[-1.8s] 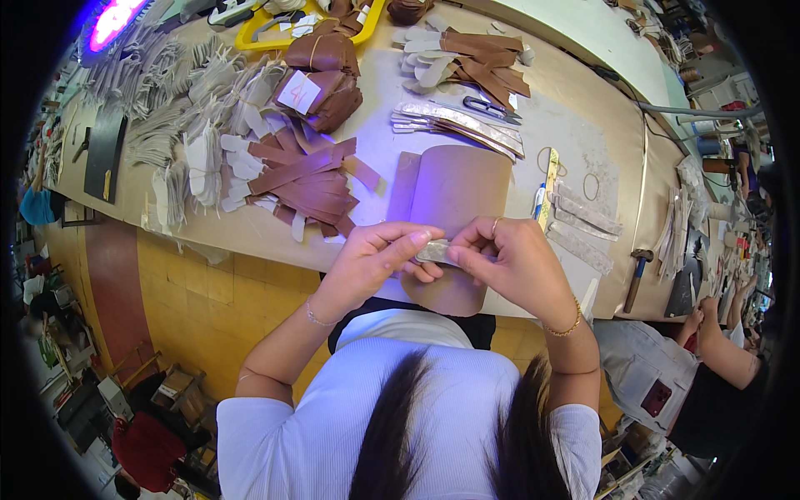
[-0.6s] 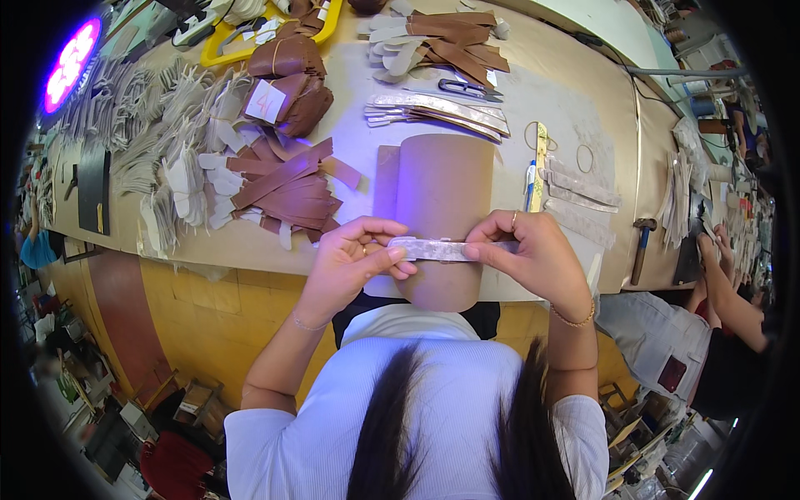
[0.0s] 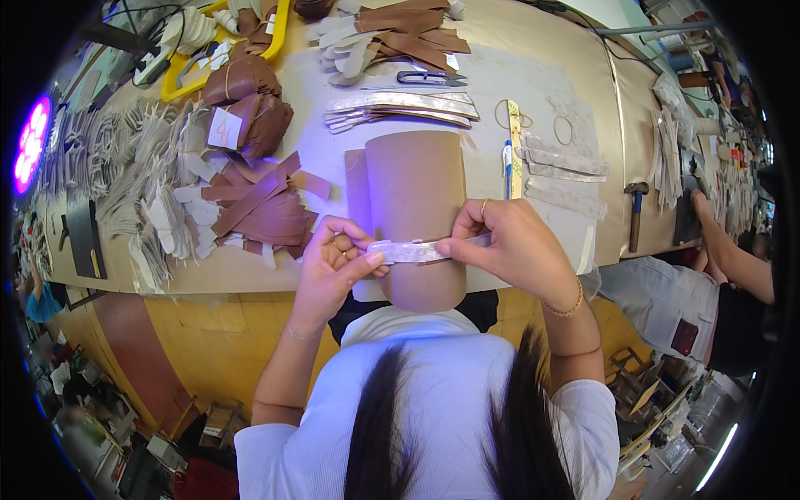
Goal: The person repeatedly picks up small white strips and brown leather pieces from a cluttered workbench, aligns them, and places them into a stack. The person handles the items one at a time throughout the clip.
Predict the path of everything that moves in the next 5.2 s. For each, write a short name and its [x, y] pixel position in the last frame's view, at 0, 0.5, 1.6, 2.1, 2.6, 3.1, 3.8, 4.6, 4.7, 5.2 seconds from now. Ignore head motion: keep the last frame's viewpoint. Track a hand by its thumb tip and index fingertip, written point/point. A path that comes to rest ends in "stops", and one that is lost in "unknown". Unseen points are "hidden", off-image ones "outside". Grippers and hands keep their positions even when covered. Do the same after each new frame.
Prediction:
white strip: [425, 251] [427, 254] [427, 253] [468, 234] [424, 257] [447, 248] [443, 233] [425, 103] [413, 99] [416, 97]
brown leather strip with white tab: [422, 241] [426, 245] [408, 248] [414, 249] [421, 249] [427, 245] [421, 251] [411, 114] [405, 111] hidden
left hand: [376, 255]/[357, 233] [352, 258]/[334, 238] [356, 259]/[338, 235] [365, 261]/[349, 243] [372, 261]/[347, 241] [367, 264]/[340, 242] [366, 230]/[367, 201] [342, 103]/[344, 94] [336, 98]/[334, 88] [333, 38]/[317, 36]
right hand: [445, 247]/[468, 243] [474, 247]/[483, 244] [453, 253]/[449, 236] [396, 332]/[380, 265] [433, 316]/[428, 264] [454, 299]/[449, 257] [527, 236]/[512, 197] [548, 206]/[551, 193] [550, 207]/[554, 197] [563, 210]/[565, 203]

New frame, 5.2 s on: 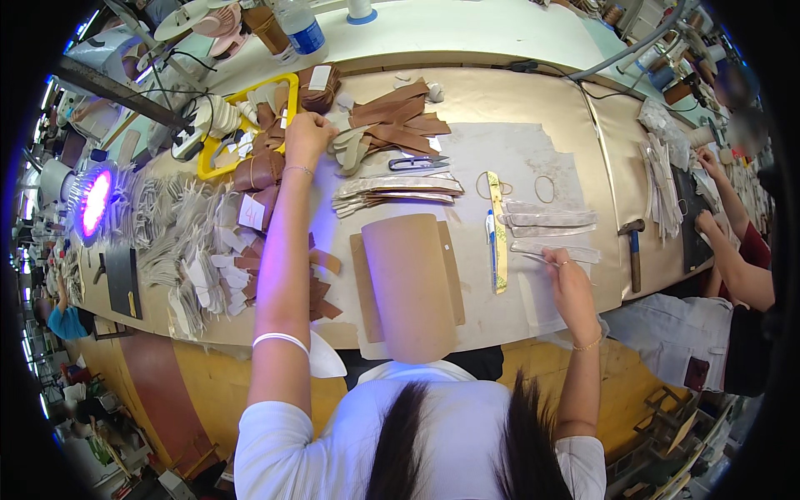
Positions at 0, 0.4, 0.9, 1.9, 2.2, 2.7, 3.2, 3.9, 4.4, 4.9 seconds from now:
white strip: [556, 251] [482, 222] [505, 332] [396, 314] [399, 315] [411, 316] [412, 315] [425, 314] [414, 318] [411, 322]
brown leather strip with white tab: [381, 102] [401, 70] [426, 293] hidden hidden [415, 307] [417, 306] [423, 305] [415, 310] [409, 313]
left hand: [338, 129]/[325, 127] [375, 55]/[371, 58] [375, 276]/[378, 263] [378, 311]/[389, 299] [380, 315]/[388, 299] [372, 313]/[371, 295] [380, 309]/[367, 292] [373, 309]/[364, 287] [367, 308]/[353, 289] [361, 316]/[346, 291]
right hand: [551, 266]/[552, 259] [493, 229]/[494, 220] [516, 320]/[511, 314] [408, 311]/[416, 310] [406, 313]/[415, 310] [429, 316]/[440, 312] [425, 314]/[440, 311] [453, 319]/[465, 314] [448, 312]/[455, 316] [457, 307]/[454, 314]

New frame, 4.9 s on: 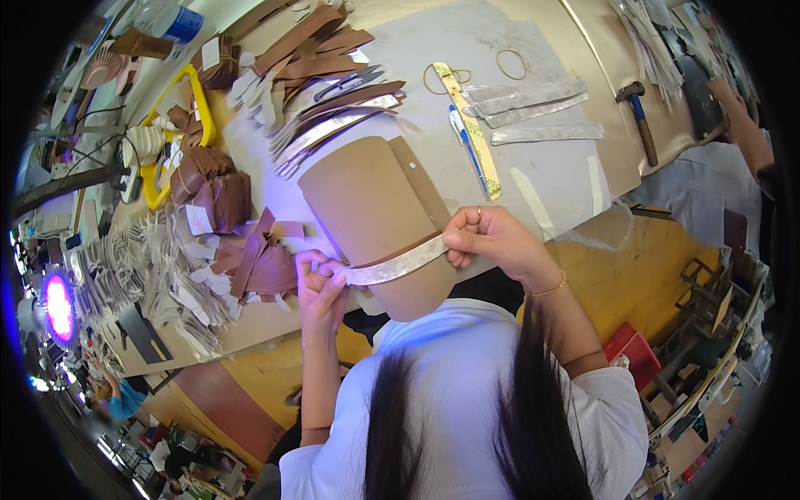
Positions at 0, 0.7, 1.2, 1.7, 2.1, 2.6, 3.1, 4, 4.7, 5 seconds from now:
white strip: [400, 266] [398, 267] [358, 255] [383, 242] [398, 238] [396, 243] [330, 123] stops
brown leather strip with white tab: [398, 255] [396, 256] [386, 248] [374, 238] [392, 229] [393, 235] [331, 133] hidden hidden hidden
brown leather strip with white tab: [290, 44] [290, 44] [290, 44] [290, 44] [290, 44] [290, 44] [290, 44] [290, 44] [296, 40] [275, 31]
left hand: [344, 277]/[321, 256] [346, 272]/[324, 253] [338, 268]/[320, 252] [355, 255]/[334, 239] [349, 259]/[329, 239] [323, 270]/[300, 248] [255, 174]/[252, 161] [242, 117]/[233, 109] [263, 82]/[249, 78] [241, 54]/[239, 54]
right hand: [445, 234]/[447, 242] [448, 259]/[438, 243] [387, 306]/[363, 245] [409, 300]/[390, 228] [444, 255]/[438, 191] [472, 227]/[492, 124] [412, 88]/[422, 60] [528, 145]/[530, 136] [541, 156]/[541, 152] [543, 146]/[545, 141]

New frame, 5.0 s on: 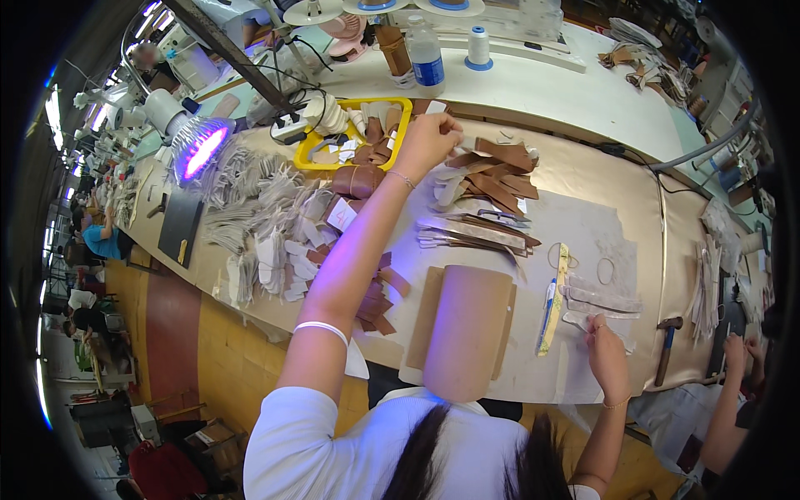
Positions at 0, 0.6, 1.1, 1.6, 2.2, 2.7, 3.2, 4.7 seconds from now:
white strip: [595, 326] [607, 321] [630, 313] [516, 338] [453, 340] [452, 341] [464, 343] [468, 340]
brown leather strip with white tab: [498, 150] [572, 293] [476, 344] [478, 344] hidden hidden [472, 336] hidden
left hand: [459, 138]/[456, 135] [501, 270]/[510, 250] [439, 339]/[446, 328] [438, 336]/[445, 325] [420, 311]/[445, 322] [437, 338]/[447, 323] [429, 332]/[438, 319] [439, 332]/[437, 313]
right hand: [591, 336]/[594, 333] [611, 327]/[612, 320] [629, 311]/[631, 307] [523, 342]/[523, 334] [468, 342]/[475, 345] [467, 340]/[474, 344] [481, 346]/[491, 347] [503, 345]/[513, 345]

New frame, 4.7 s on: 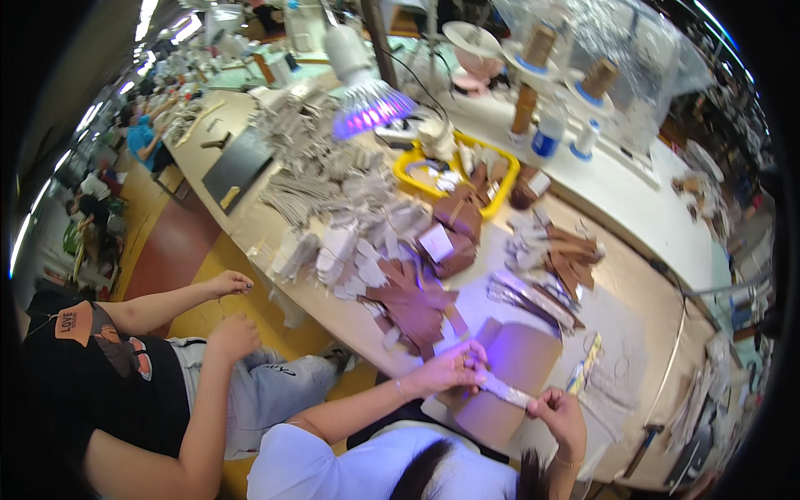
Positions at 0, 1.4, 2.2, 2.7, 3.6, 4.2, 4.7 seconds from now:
white strip: [504, 391] [488, 398] [481, 389] [471, 386] [468, 369] [500, 389] [523, 393]
brown leather strip with white tab: hidden [490, 406] [487, 392] [485, 383] [493, 392] [499, 398] [529, 389]
left hand: [481, 377]/[483, 360] [463, 372]/[465, 354] [455, 369]/[453, 349] [453, 365]/[451, 345] [467, 370]/[468, 352] [466, 372]/[464, 348] [498, 366]/[507, 355]
right hand: [529, 404]/[534, 407] [522, 404]/[521, 410] [521, 403]/[515, 406] [514, 398]/[506, 402] [465, 412]/[505, 369] [515, 436]/[537, 392] [570, 407]/[568, 386]

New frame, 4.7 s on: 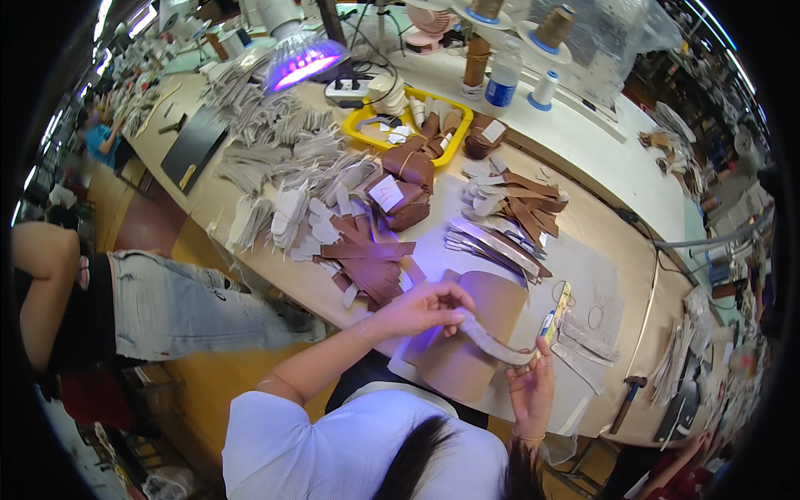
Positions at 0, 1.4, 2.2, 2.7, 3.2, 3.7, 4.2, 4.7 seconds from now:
white strip: [492, 345] [497, 245] stops
white strip: [578, 369] [578, 369] [578, 369] [578, 367] [568, 362] [580, 370] [586, 354] [591, 355]
brown leather strip with white tab: [528, 184] [516, 179] [562, 330] [487, 339] [484, 337] [491, 336] [495, 338] [514, 381]
left hand: [460, 316]/[470, 304] [485, 167]/[476, 164] [513, 302]/[522, 292] [454, 328]/[461, 323] [449, 329]/[457, 321] [462, 330]/[469, 323] [471, 332]/[478, 327] [488, 362]/[498, 354]
right hand: [544, 358]/[540, 337] [565, 361]/[571, 354] [563, 366]/[569, 358] [567, 363]/[569, 362] [567, 371]/[572, 366] [578, 369]/[581, 361] [590, 343]/[594, 335] [594, 349]/[598, 343]

